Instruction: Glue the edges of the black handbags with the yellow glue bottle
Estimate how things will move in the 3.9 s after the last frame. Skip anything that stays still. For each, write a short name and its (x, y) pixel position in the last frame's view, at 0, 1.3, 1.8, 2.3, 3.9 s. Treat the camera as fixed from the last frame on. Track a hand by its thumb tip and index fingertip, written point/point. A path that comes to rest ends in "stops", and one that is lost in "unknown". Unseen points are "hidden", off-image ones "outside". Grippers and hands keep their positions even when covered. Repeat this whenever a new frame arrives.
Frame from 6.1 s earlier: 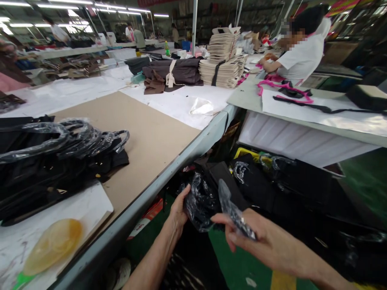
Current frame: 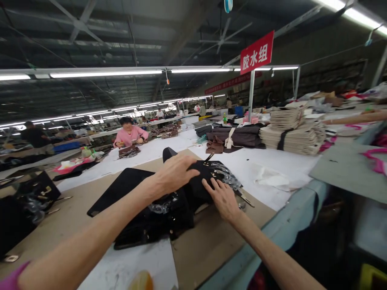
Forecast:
bunch of black handbags: (203, 179) (196, 209) stops

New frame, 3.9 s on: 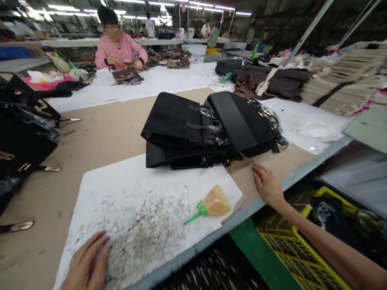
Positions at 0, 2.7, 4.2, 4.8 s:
black handbag with tan interior: (177, 120) (122, 108) (59, 276) outside
yellow glue bottle with green nozzle: (215, 202) (254, 188) (56, 195) (73, 176)
left hand: (107, 252)/(109, 239) outside/(2, 68) outside outside/(16, 277)
right hand: (254, 175)/(251, 168) (267, 180)/(237, 179) (87, 172)/(17, 183) unknown

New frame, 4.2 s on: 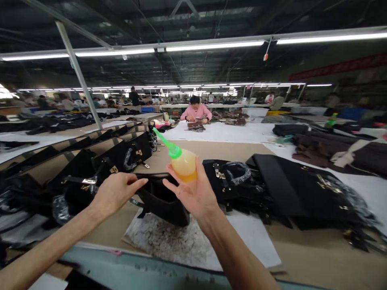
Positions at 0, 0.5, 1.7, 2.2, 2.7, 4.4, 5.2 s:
black handbag with tan interior: (162, 199) (151, 208) (151, 208) (151, 208) (151, 208) hidden (152, 205)
black handbag with gold clasp: (230, 180) (230, 180) hidden (212, 165) (262, 180) (220, 190) (220, 190)
yellow glue bottle with green nozzle: (184, 164) (189, 160) (175, 154) (172, 157) (174, 159) (182, 161) (179, 157)
left hand: (149, 182)/(141, 187) (166, 197)/(162, 185) unknown
right hand: (197, 159)/(184, 157) (200, 152)/(188, 151) (190, 148)/(182, 146) (184, 150)/(179, 152) (185, 156)/(180, 152) (187, 154)/(175, 156) (184, 151)/(175, 152)

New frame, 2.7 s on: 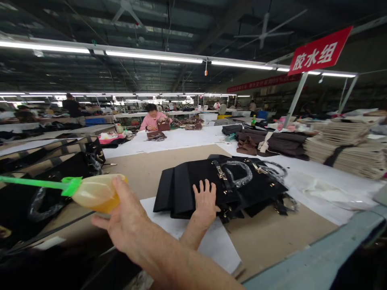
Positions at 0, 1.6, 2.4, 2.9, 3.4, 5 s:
black handbag with tan interior: (67, 266) hidden (54, 289) (66, 284) (78, 276) (104, 252)
black handbag with gold clasp: (213, 184) (167, 215) stops
yellow glue bottle with green nozzle: (100, 193) (111, 193) (108, 188) (103, 192) (105, 190) (86, 198)
right hand: (118, 183)/(111, 180) (118, 181)/(100, 189) (114, 178)/(102, 182) (111, 181)/(96, 186) (112, 179)/(101, 182) (82, 189)/(93, 185)

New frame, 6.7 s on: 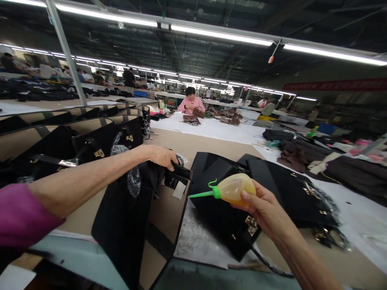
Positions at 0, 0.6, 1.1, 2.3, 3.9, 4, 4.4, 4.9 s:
black handbag with tan interior: (144, 222) (148, 222) (147, 222) (151, 218) (141, 201) (140, 201) (140, 203) (133, 220)
yellow glue bottle with green nozzle: (235, 189) (237, 178) (233, 176) (222, 219) (200, 212) (199, 213) (195, 217) (195, 220)
left hand: (172, 171)/(177, 174) (176, 173)/(182, 174) (177, 173)/(181, 175) (177, 176)/(183, 177) (151, 184)/(156, 185) (150, 186)/(156, 187) (146, 193)/(149, 193) (141, 204)/(150, 200)
right hand: (243, 191)/(237, 180) (239, 180)/(242, 168) (234, 181)/(240, 166) (225, 223)/(228, 207) (201, 215)/(208, 202) unknown

